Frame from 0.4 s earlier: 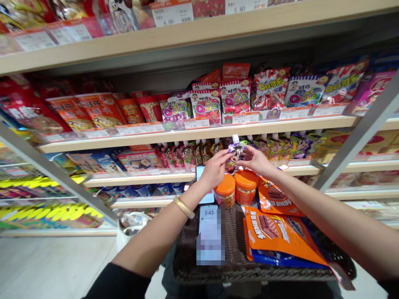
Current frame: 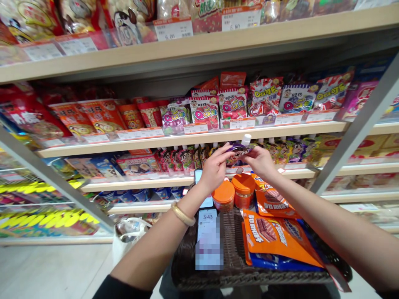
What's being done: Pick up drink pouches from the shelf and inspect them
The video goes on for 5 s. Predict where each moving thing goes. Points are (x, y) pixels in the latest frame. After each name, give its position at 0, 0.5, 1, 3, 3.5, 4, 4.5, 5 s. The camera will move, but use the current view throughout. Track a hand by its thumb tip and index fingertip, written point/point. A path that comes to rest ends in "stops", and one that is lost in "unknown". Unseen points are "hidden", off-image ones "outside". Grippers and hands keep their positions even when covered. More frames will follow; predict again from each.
purple drink pouch: (239, 152) (246, 155) (244, 157) (236, 161) stops
left hand: (224, 159)/(237, 155) (226, 175)/(225, 182) (223, 172)/(225, 176) (240, 171)/(236, 162) (241, 172)/(237, 161) (241, 173)/(236, 163) (238, 174)/(235, 162) (237, 173)/(236, 163)
right hand: (237, 157)/(238, 152) (250, 157)/(251, 153) (247, 160)/(248, 157) unknown

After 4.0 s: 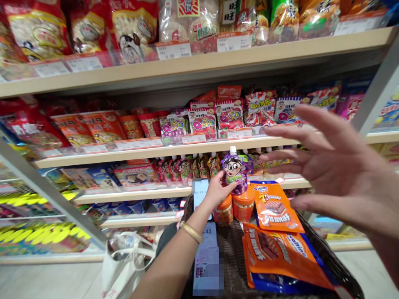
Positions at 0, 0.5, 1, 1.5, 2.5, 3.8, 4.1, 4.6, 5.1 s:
left hand: (239, 183)/(234, 173) (237, 185)/(234, 172) (236, 184)/(235, 173) (237, 184)/(233, 174) (233, 182)/(232, 176) (221, 173)/(227, 171) stops
right hand: (293, 197)/(296, 121) (239, 182)/(238, 172) (237, 185)/(236, 182) (239, 184)/(236, 182) (241, 182)/(244, 182) (237, 191)/(233, 176) stops

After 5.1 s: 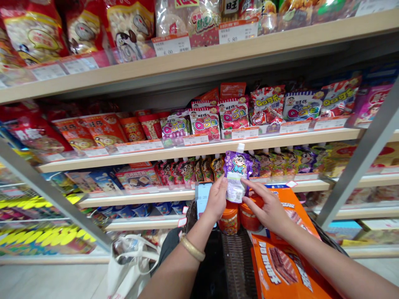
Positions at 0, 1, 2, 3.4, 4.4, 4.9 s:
purple drink pouch: (237, 174) (237, 175) (238, 174) (241, 191) (240, 167) (243, 167)
left hand: (227, 178)/(232, 174) (227, 179)/(234, 175) (230, 181)/(237, 176) (241, 193)/(243, 188) (237, 171)/(240, 164) (237, 172)/(237, 167)
right hand: (245, 198)/(239, 182) (245, 199)/(241, 182) (246, 196)/(241, 179) (256, 199)/(249, 188) (254, 168)/(251, 167) (251, 165)/(248, 162)

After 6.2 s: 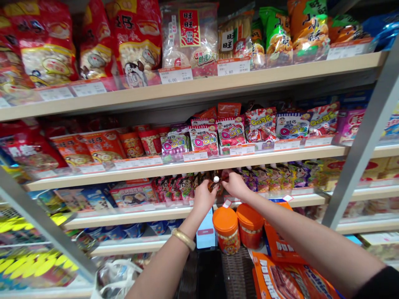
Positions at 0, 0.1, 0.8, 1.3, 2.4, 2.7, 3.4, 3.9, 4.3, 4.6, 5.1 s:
yellow drink pouch: (217, 184) (218, 186) (240, 190) (240, 190) (242, 190) (242, 191) (242, 191) (242, 192) (241, 191) (242, 191) (250, 189)
left hand: (216, 188)/(214, 184) (215, 189)/(215, 184) (235, 184)/(232, 180) (246, 207)/(241, 198) (246, 213)/(242, 195) (245, 213)/(241, 194) (246, 214)/(240, 194) (248, 214)/(239, 193) (248, 215)/(237, 193) (248, 213)/(239, 193) (240, 206)/(235, 198)
right hand: (223, 182)/(221, 177) (225, 182)/(223, 180) (241, 204)/(238, 196) (244, 204)/(241, 198) (246, 208)/(242, 200) (244, 210)/(242, 199) (244, 211)/(242, 199) (245, 211)/(243, 201) (246, 211)/(243, 200) (245, 211)/(245, 198) (248, 207)/(253, 197)

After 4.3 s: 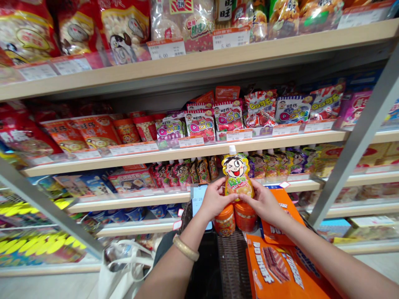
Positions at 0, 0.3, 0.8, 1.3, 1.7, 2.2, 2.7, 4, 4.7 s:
yellow drink pouch: (236, 176) (237, 176) (245, 173) (239, 175) (230, 175) (225, 174) (227, 175) (242, 181) (239, 184)
left hand: (242, 198)/(232, 178) (241, 196)/(234, 178) (234, 190)/(230, 183) (242, 196)/(236, 174) (234, 187)/(233, 184) (224, 181)/(227, 177) (220, 180)/(226, 178) (237, 194)/(230, 172) (235, 197)/(228, 181)
right hand: (240, 195)/(238, 185) (240, 194)/(240, 183) (242, 190)/(248, 182) (241, 196)/(244, 181) (237, 203)/(231, 184) (239, 203)/(231, 188) (239, 202)/(232, 187) (242, 194)/(239, 194) (245, 196)/(254, 175)

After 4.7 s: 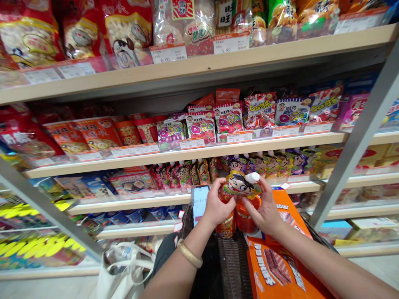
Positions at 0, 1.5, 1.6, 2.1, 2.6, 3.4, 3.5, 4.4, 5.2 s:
yellow drink pouch: (239, 185) (223, 170) (224, 171) hidden hidden hidden hidden hidden hidden
yellow drink pouch: hidden hidden hidden hidden (219, 169) (214, 175) (215, 175) (234, 183) (239, 178)
left hand: (236, 198)/(228, 183) (218, 177)/(217, 174) (220, 177)/(221, 175) (220, 175)/(225, 172) (218, 172)/(217, 162) (206, 182)/(214, 172) (206, 182)/(216, 173) (228, 179)/(227, 165) (245, 202)/(238, 181)
right hand: (246, 197)/(255, 176) (231, 169)/(232, 171) (230, 168)/(232, 171) (228, 172)/(226, 172) (223, 173)/(220, 173) (221, 176)/(217, 168) (223, 176)/(220, 168) (234, 198)/(234, 188) (237, 193)/(237, 186)

